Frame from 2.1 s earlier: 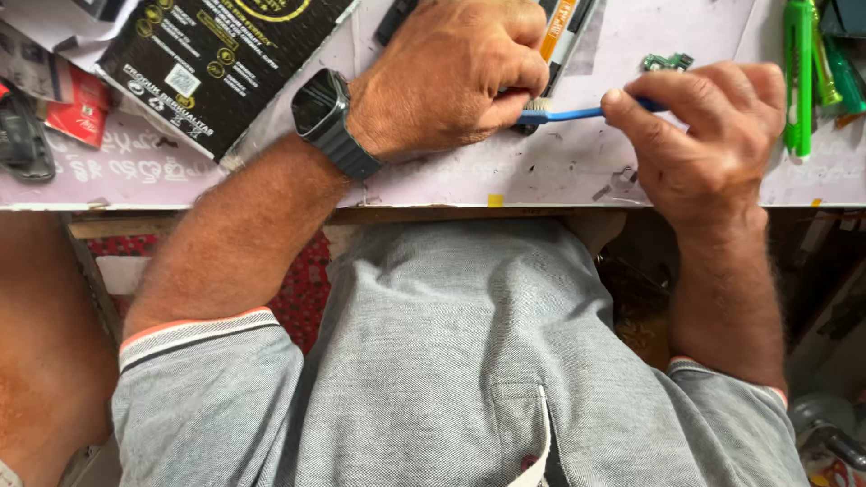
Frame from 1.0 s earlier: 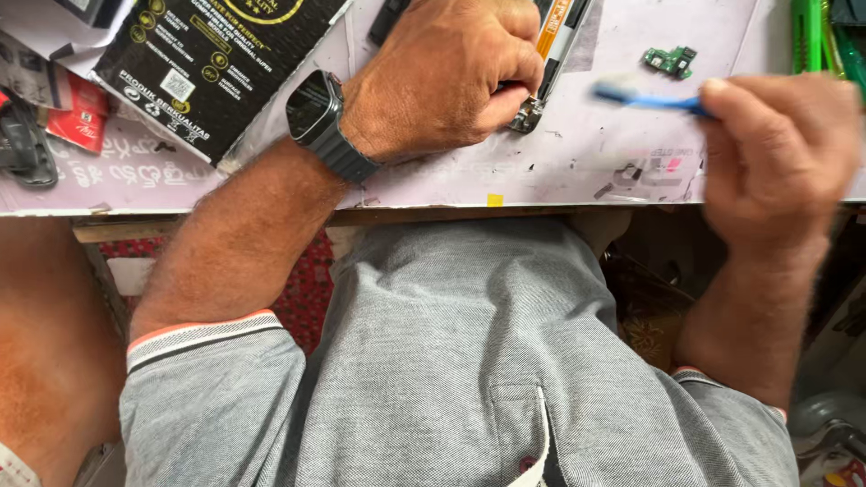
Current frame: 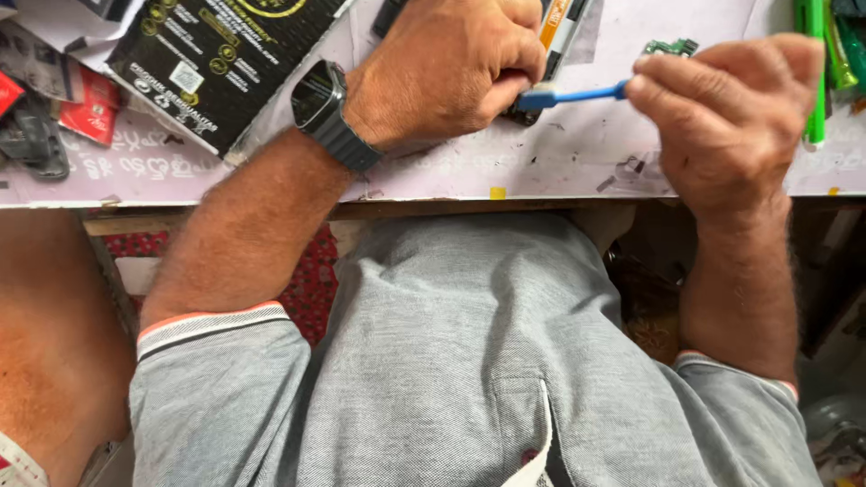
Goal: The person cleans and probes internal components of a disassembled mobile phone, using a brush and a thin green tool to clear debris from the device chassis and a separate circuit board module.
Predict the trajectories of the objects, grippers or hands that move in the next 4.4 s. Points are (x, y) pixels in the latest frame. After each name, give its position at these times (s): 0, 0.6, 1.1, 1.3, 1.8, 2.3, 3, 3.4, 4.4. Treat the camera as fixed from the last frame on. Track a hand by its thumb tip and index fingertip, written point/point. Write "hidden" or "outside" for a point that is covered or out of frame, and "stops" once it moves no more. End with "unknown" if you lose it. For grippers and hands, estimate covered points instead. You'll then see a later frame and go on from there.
blue toothbrush: (616, 91) (627, 93) (622, 93) (688, 84) (611, 93) (616, 107) (601, 117) (596, 123) (636, 80)
disassembled phone chassis: (555, 24) (554, 17) (555, 15) (553, 17) (556, 13) (555, 15) (555, 15) (558, 22) outside
left hand: (517, 83)/(523, 82) (519, 87)/(518, 84) (522, 84)/(525, 83) (518, 80)/(525, 79) (519, 86)/(523, 80) (520, 78)/(523, 78) (522, 80)/(534, 74) (521, 78)/(535, 74) outside
right hand: (657, 92)/(632, 92) (655, 90)/(631, 93) (664, 92)/(646, 100) (709, 100)/(684, 104) (644, 91)/(630, 96) (656, 99)/(631, 108) (623, 107)/(615, 116) (618, 104)/(608, 120) (643, 96)/(665, 75)

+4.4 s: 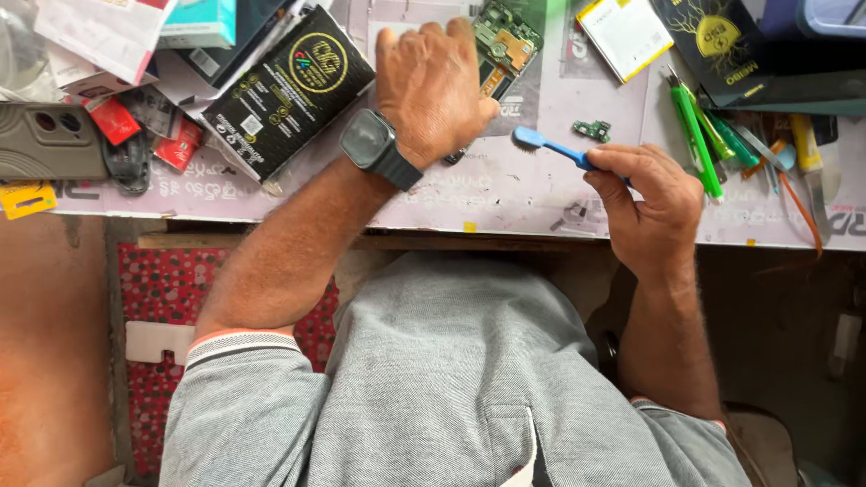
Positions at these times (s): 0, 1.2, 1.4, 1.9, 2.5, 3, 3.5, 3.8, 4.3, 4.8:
blue toothbrush: (579, 158) (596, 172) (592, 188) (537, 185) (538, 190) (533, 185) (518, 190) (521, 198) (510, 190) (539, 192)
disassembled phone chassis: (495, 70) (489, 83) (479, 100) (482, 93) (485, 90) (488, 88) (485, 89) (486, 89) (485, 90) (507, 44)
left hand: (494, 106)/(450, 43) (480, 83)/(516, 56) (463, 51)/(513, 66) (473, 43)/(514, 71) (468, 48)/(511, 56) (470, 41)/(516, 61) (460, 42)/(516, 56) (459, 51)/(517, 49) (455, 50)/(522, 49) (483, 5)/(541, 27)
right hand: (586, 169)/(597, 154) (595, 204)/(604, 166) (582, 205)/(596, 185) (541, 205)/(540, 182) (542, 214)/(542, 189) (549, 208)/(551, 185) (532, 213)/(531, 193) (529, 217)/(527, 192) (513, 210)/(513, 186) (548, 215)/(550, 185)

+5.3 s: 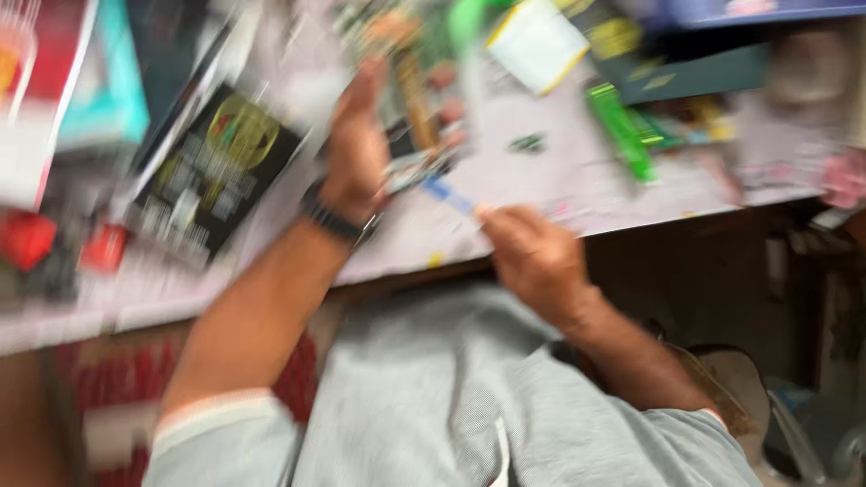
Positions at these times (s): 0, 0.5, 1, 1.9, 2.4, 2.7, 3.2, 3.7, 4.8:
blue toothbrush: (474, 211) (472, 211) (471, 209) (485, 202) (559, 106) (518, 140) (538, 113) (562, 137) (562, 137)
disassembled phone chassis: (402, 95) (383, 119) (392, 116) (394, 120) (398, 122) (409, 136) (401, 113) (373, 99) (368, 80)
green spray bottle: (474, 19) (474, 19) (474, 19) (474, 19) (474, 19) (474, 19) (474, 19) (498, 12) (494, 22)
left hand: (357, 63)/(419, 48) (344, 86)/(405, 79) (349, 75)/(403, 73) (349, 83)/(406, 81) (390, 105)/(388, 93) (403, 122)/(388, 112) (385, 92)/(420, 74) (367, 88)/(387, 55) (364, 74)/(392, 37)
right hand: (488, 229)/(478, 206) (472, 231)/(466, 208) (476, 229)/(472, 209) (484, 222)/(480, 202) (554, 131)/(561, 106) (520, 154)/(525, 125) (542, 110)/(562, 62) (530, 11)/outside (476, 45)/outside

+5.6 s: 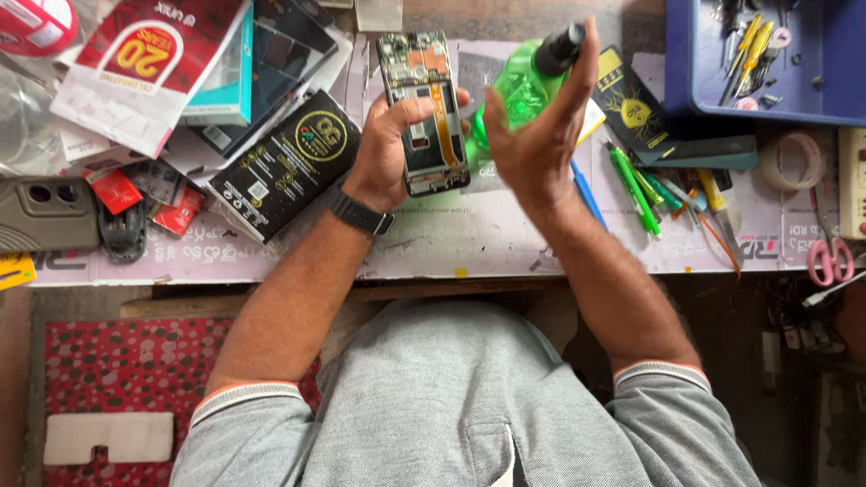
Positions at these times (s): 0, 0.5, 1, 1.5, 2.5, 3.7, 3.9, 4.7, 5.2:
blue toothbrush: (586, 192) (586, 192) (586, 192) (586, 192) (586, 192) (586, 192) (586, 192) (505, 229) (506, 230)
disassembled phone chassis: (425, 115) (432, 126) (427, 137) (435, 145) (414, 145) (426, 160) (435, 165) stops
green spray bottle: (525, 88) (550, 243) (439, 254) (437, 251) (454, 236) hidden hidden hidden hidden
left hand: (427, 107)/(451, 87) (423, 117)/(453, 100) (404, 102)/(442, 107) (417, 111)/(452, 120) (395, 112)/(426, 108) (402, 124)/(437, 127) (398, 124)/(445, 130) (407, 128)/(449, 133) (412, 130)/(449, 136)
right hand: (493, 89)/(592, 36) (611, 223)/(545, 138) (470, 261)/(482, 182) (470, 254)/(483, 184) (492, 237)/(518, 161) unknown

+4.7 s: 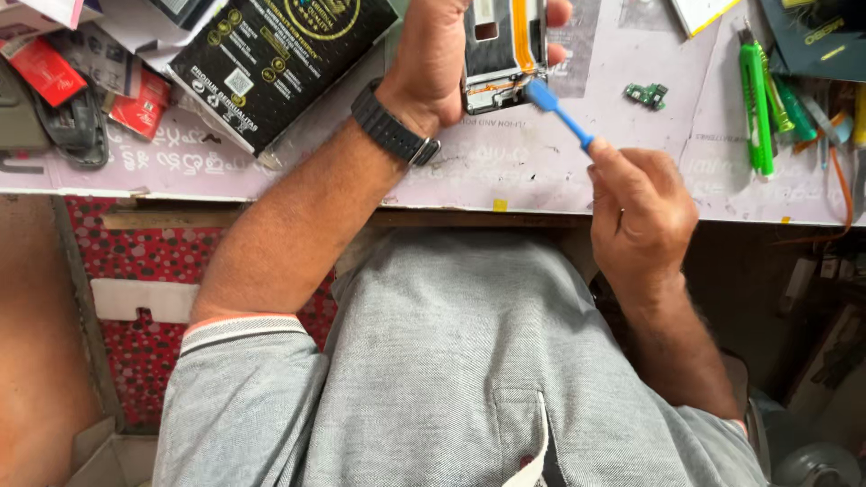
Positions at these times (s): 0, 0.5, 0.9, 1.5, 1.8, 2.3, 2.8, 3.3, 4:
blue toothbrush: (585, 141) (586, 142) (587, 150) (582, 142) (578, 143) (577, 149) (571, 156) (540, 150) (531, 154)
disassembled phone chassis: (503, 30) (507, 27) (507, 28) (505, 30) (506, 32) (498, 33) (504, 35) (509, 18) (509, 11)
right hand: (592, 168)/(597, 147) (601, 167)/(607, 147) (595, 169)/(601, 148) (587, 169)/(593, 148) (586, 171)/(589, 154) (582, 173)/(587, 155) (575, 176)/(580, 157) (555, 178)/(553, 157) (550, 176)/(549, 154)

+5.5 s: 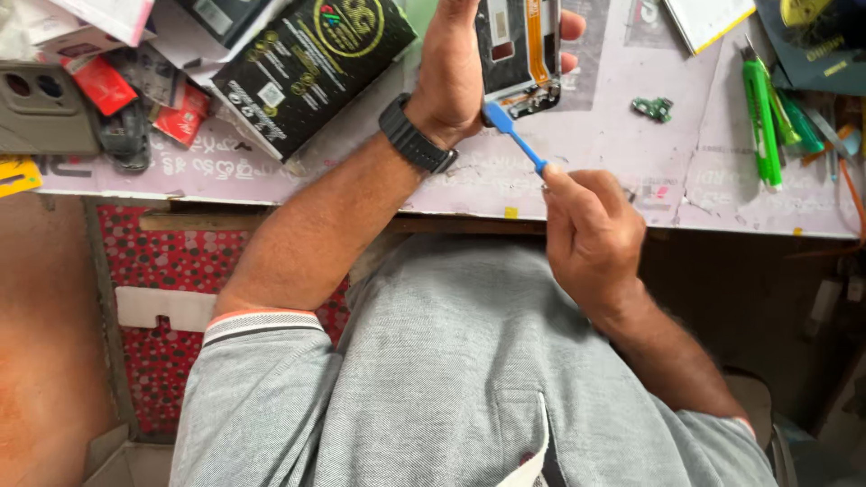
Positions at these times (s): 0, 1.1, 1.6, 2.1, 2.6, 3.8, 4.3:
blue toothbrush: (539, 164) (564, 160) (556, 162) (567, 145) (558, 161) outside outside
disassembled phone chassis: (520, 35) outside outside (519, 17) (531, 14) outside outside
right hand: (562, 183)/(562, 162) (574, 184)/(577, 167) (572, 190)/(573, 171) (574, 177)/(577, 154) (575, 185)/(576, 173) outside outside

